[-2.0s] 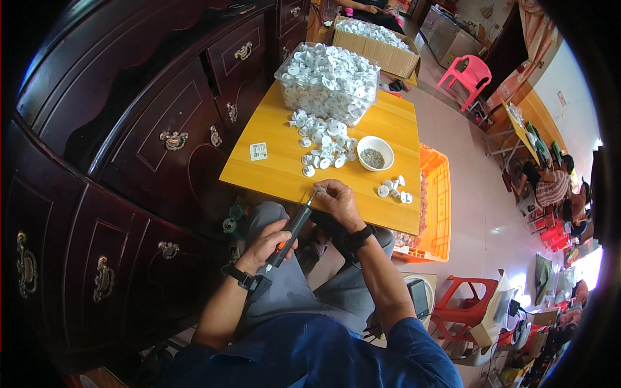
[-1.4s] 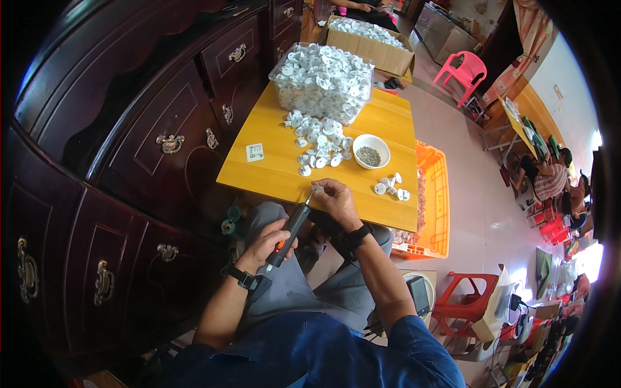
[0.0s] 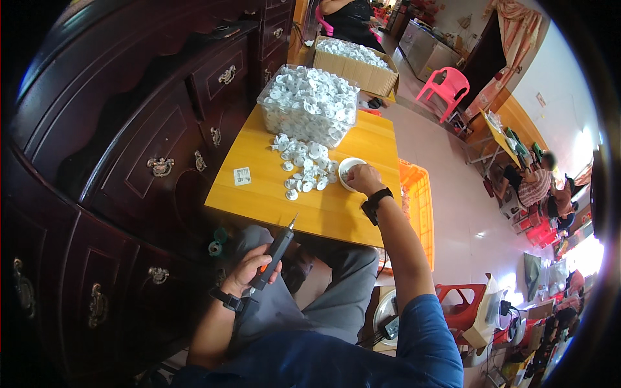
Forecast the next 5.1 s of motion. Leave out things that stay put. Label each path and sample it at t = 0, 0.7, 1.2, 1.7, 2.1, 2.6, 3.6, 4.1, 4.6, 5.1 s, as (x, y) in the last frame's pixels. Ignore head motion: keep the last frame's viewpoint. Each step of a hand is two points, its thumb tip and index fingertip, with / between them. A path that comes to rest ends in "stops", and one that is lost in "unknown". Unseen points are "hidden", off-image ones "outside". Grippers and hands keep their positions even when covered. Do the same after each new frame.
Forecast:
round white plastic part: (308, 186) (308, 186) (308, 186) (308, 186) (308, 186) (308, 186) (311, 200) (303, 205) stops
right hand: (349, 181)/(350, 179) (335, 183)/(335, 182) (302, 210)/(301, 208) (298, 206)/(298, 204) (297, 208)/(296, 205) (301, 200)/(301, 195) (307, 201)/(310, 195) (300, 208)/(300, 201) stops

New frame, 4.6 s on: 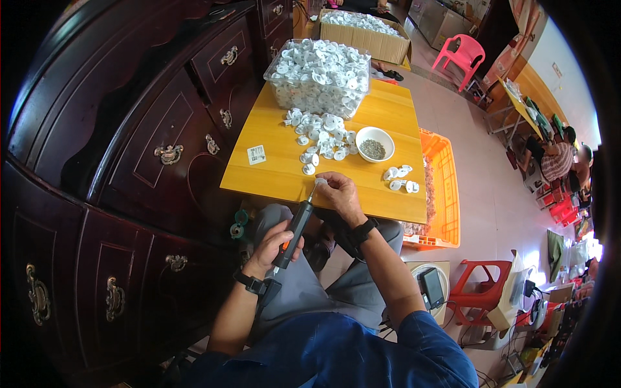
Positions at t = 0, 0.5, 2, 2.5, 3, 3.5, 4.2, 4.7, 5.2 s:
round white plastic part: (320, 182) (320, 184) (320, 187) (320, 188) (320, 187) (332, 182) (403, 166) hidden hidden
right hand: (319, 184)/(317, 178) (318, 186)/(317, 180) (317, 191)/(316, 182) (317, 192)/(316, 184) (316, 190)/(316, 184) (330, 183)/(329, 178) (402, 164)/(403, 156) (366, 147)/(371, 144) (363, 149)/(366, 148)

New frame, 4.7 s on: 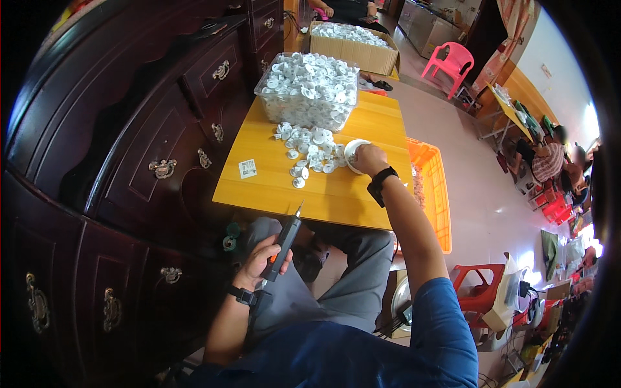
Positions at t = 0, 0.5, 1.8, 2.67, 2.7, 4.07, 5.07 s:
round white plastic part: (299, 182) (299, 182) (299, 182) (299, 182) (299, 182) (317, 192) (314, 197)
right hand: (355, 158)/(360, 156) (351, 160)/(354, 159) (309, 193)/(309, 192) (303, 187)/(302, 185) (302, 187)/(303, 182) (314, 190)/(312, 185) (310, 199)/(308, 191)

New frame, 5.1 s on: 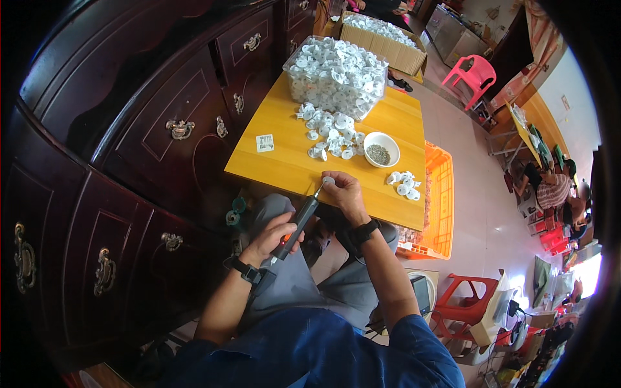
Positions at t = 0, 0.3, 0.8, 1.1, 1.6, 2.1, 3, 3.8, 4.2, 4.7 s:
round white plastic part: (328, 181) (328, 182) (328, 184) (327, 184) (326, 185) (325, 185) (328, 183) (397, 189) hidden hidden
right hand: (324, 183)/(322, 175) (324, 183)/(323, 176) (323, 185)/(322, 178) (323, 185)/(322, 178) (322, 186)/(321, 179) (321, 187)/(320, 180) (323, 185)/(322, 179) (399, 189)/(397, 183) (384, 154)/(384, 151) (370, 156)/(374, 155)

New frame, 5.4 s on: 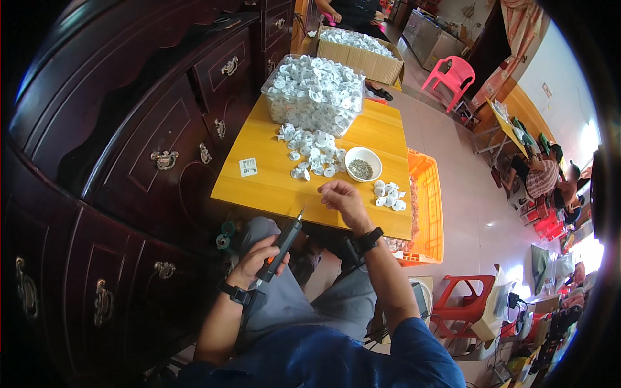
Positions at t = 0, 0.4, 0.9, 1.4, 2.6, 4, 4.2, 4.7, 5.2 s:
round white plastic part: (306, 175) (306, 175) (306, 175) (309, 175) (314, 193) (309, 201) stops
right hand: (324, 191)/(323, 189) (310, 203)/(309, 200) (308, 201)/(307, 198) (311, 181)/(310, 169) (310, 194)/(310, 190) (306, 203)/(304, 197) stops

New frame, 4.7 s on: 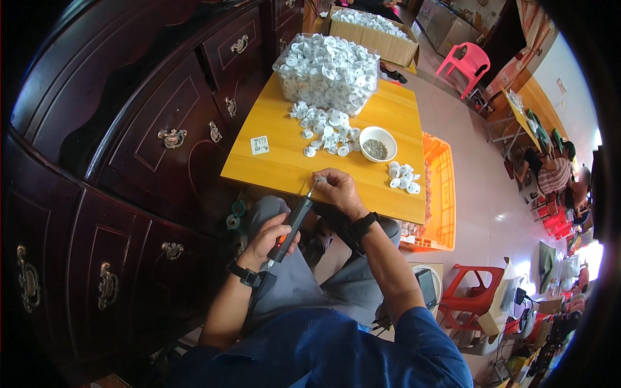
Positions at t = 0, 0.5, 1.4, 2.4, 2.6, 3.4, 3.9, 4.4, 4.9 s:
round white plastic part: (320, 180) (320, 181) hidden (329, 175) (356, 179) hidden hidden hidden hidden
left hand: (288, 227)/(298, 225) (288, 227)/(299, 225) (290, 227)/(300, 223) (287, 226)/(301, 221) (284, 224)/(298, 219) (282, 225)/(297, 219) (280, 224)/(295, 218) (282, 226)/(296, 219) (278, 221)/(293, 212)

